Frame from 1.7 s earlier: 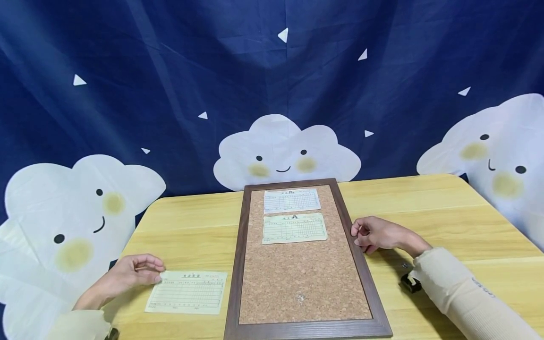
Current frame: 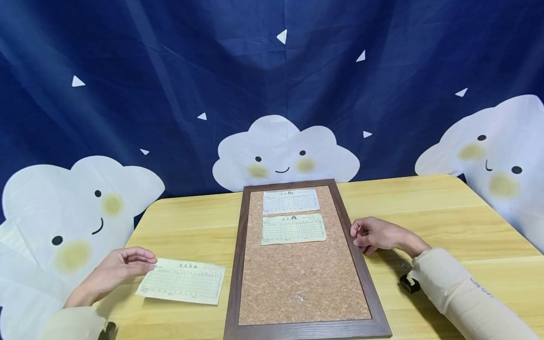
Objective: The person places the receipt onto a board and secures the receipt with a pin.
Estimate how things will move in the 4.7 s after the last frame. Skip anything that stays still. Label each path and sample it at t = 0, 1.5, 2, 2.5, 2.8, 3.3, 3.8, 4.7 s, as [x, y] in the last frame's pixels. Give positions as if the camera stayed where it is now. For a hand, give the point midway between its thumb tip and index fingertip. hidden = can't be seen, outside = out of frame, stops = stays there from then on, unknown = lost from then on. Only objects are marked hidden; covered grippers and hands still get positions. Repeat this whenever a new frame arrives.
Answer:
pale yellow paper receipt: [182, 281] [186, 272] [191, 270] [199, 265] [203, 264] [207, 262] [211, 260] [221, 258]
left hand: [149, 265] [152, 260] [158, 257] [165, 254] [167, 254] [173, 252] [177, 251] [185, 249]

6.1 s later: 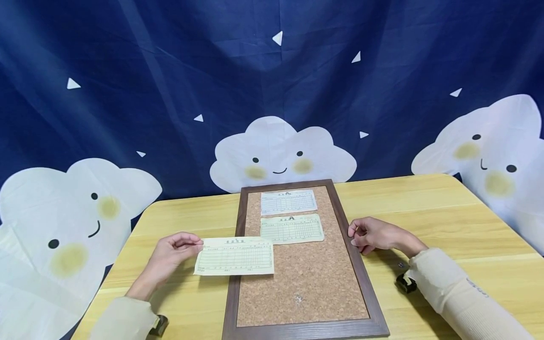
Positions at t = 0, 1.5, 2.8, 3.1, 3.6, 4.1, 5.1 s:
pale yellow paper receipt: [235, 256] [250, 255] [262, 249] [267, 248] [271, 247] [277, 246] [287, 247]
left hand: [198, 246] [212, 245] [224, 239] [228, 239] [232, 238] [237, 238] [247, 238]
right hand: [351, 243] [338, 241] [328, 243] [325, 244] [320, 243] stops

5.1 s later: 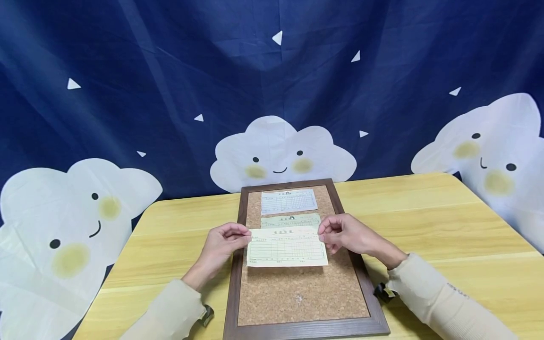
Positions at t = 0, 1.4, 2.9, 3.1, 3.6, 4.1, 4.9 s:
pale yellow paper receipt: [287, 246] [294, 253] [296, 260] stops
left hand: [247, 237] [257, 244] [261, 251] [261, 252] [261, 256] stops
right hand: [319, 240] [324, 243] [325, 250] [325, 251] [325, 253] stops

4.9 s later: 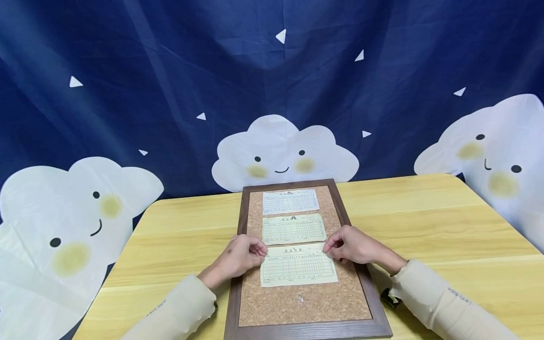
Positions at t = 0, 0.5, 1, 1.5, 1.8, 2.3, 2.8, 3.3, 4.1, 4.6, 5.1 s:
left hand: [262, 260] [264, 260] [265, 261] [265, 260] [265, 260] [265, 260] [265, 268] stops
right hand: [327, 256] [325, 256] [325, 257] [324, 258] [325, 258] [325, 259] [327, 258] [329, 256] [334, 251] [341, 246] [356, 245]

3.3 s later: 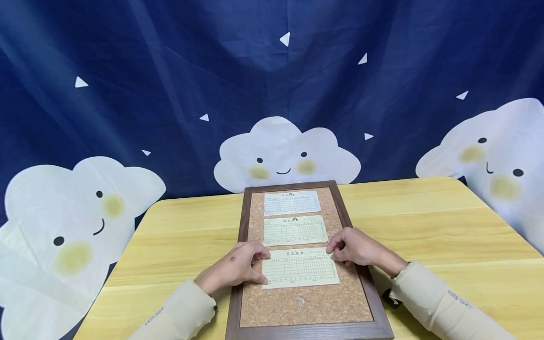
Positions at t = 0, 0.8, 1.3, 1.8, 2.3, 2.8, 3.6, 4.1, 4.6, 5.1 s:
small metal push pin: hidden hidden [405, 268] [405, 268] [405, 268] [405, 268] [404, 267] [404, 267] [402, 264] [395, 256]
right hand: [331, 258] [335, 252] [342, 248] [357, 246] [368, 251] [379, 254] [397, 264] [403, 272] [401, 269] [395, 259]

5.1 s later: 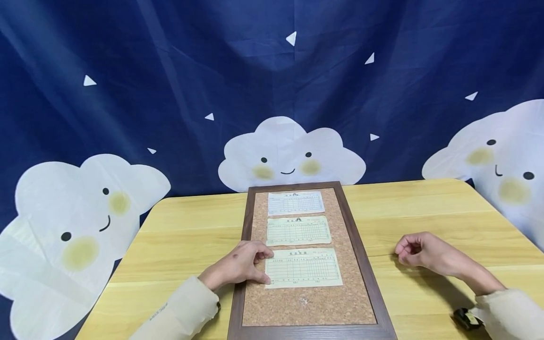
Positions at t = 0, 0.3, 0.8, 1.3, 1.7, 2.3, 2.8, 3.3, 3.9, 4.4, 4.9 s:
small metal push pin: [400, 259] [395, 256] [393, 255] [387, 251] [381, 248] [373, 245] [366, 245] [359, 243] [348, 243] [342, 242] [334, 240]
right hand: [400, 262] [395, 259] [393, 257] [388, 252] [382, 250] [374, 245] [366, 246] [360, 246] [349, 247] [343, 246] [336, 244]

